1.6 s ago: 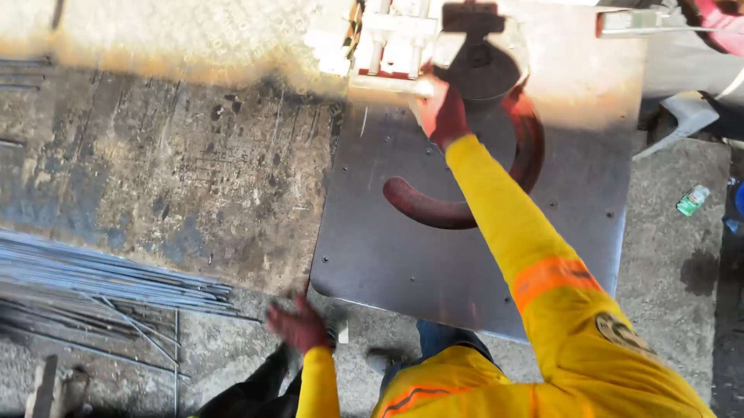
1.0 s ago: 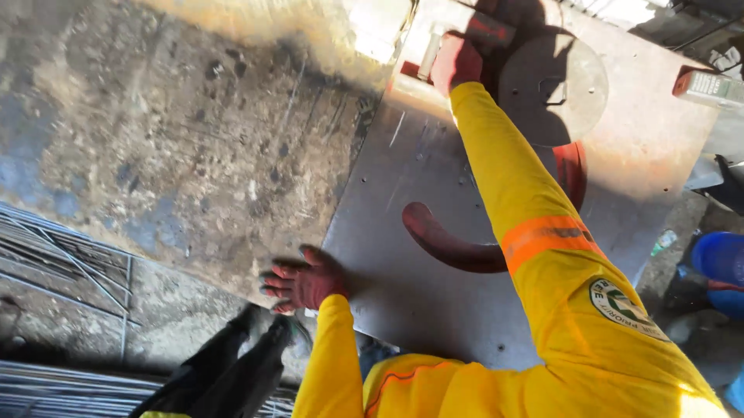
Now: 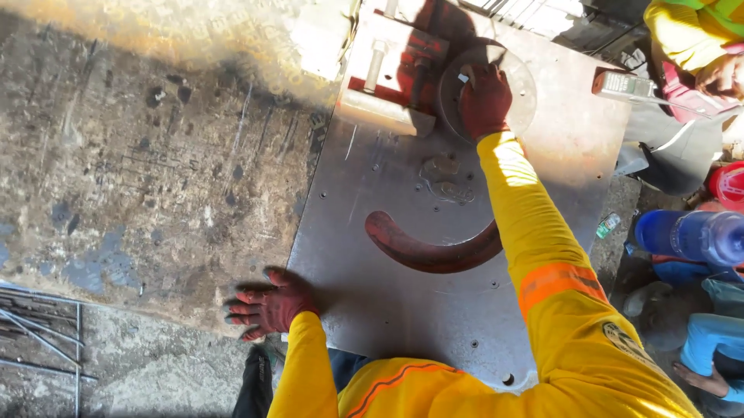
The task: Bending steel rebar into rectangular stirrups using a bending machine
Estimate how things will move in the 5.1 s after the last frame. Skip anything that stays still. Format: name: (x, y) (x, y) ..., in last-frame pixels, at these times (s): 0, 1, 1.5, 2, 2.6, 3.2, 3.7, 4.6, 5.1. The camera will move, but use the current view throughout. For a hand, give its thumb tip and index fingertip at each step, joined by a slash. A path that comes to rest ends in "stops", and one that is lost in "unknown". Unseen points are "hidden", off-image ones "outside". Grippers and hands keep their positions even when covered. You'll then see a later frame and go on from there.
small white chalk piece: (463, 78) (356, 197) (311, 202) (362, 135) (374, 149) (420, 108) hidden hidden hidden
left hand: (268, 270)/(233, 295) (260, 284)/(232, 305) (264, 298)/(234, 309) (258, 290)/(235, 303) (264, 287)/(235, 301) stops
right hand: (466, 85)/(463, 66) (366, 199)/(353, 191) (326, 205)/(317, 193) (369, 139)/(368, 124) (387, 152)/(386, 139) (435, 116)/(426, 101) (458, 85)/(451, 72) (469, 102)/(465, 96) (475, 96)/(477, 77)

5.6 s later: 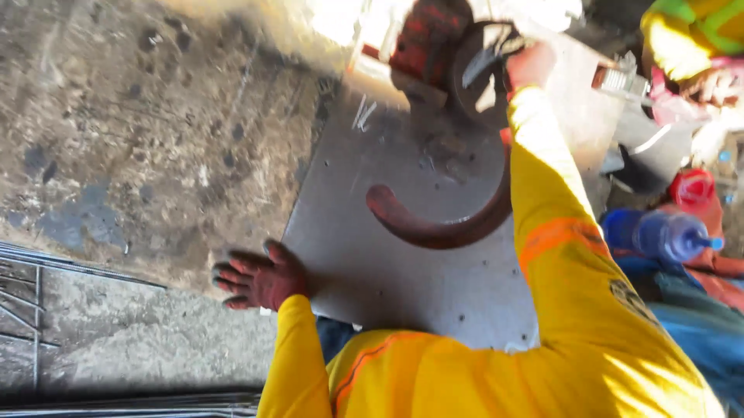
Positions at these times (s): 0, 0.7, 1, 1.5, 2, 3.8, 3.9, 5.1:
small white chalk piece: hidden hidden hidden hidden (457, 111) hidden hidden (463, 57)
right hand: (512, 52)/(513, 55) (497, 57)/(499, 45) (502, 86)/(501, 70) (485, 87)/(485, 79) (475, 112)/(478, 105) (520, 26)/(504, 16) (499, 54)/(504, 46) (481, 64)/(484, 65)

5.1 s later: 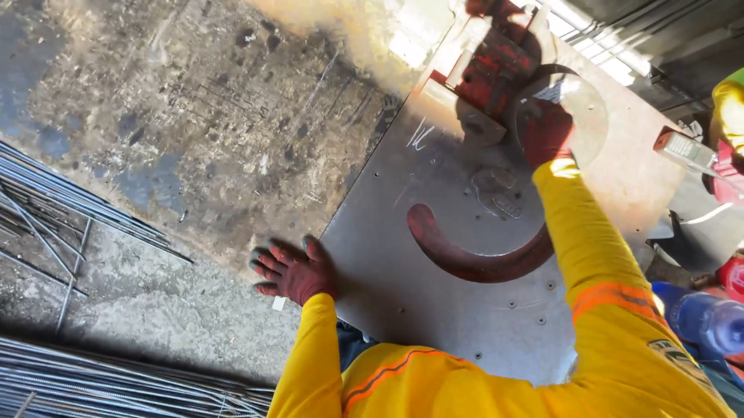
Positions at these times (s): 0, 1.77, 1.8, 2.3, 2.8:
small white chalk piece: (523, 101) hidden hidden (590, 109) (584, 113)
right hand: (541, 110)/(543, 112) (586, 114)/(583, 112) (583, 115)/(575, 110) (593, 110)/(591, 107) (599, 119)/(594, 110)

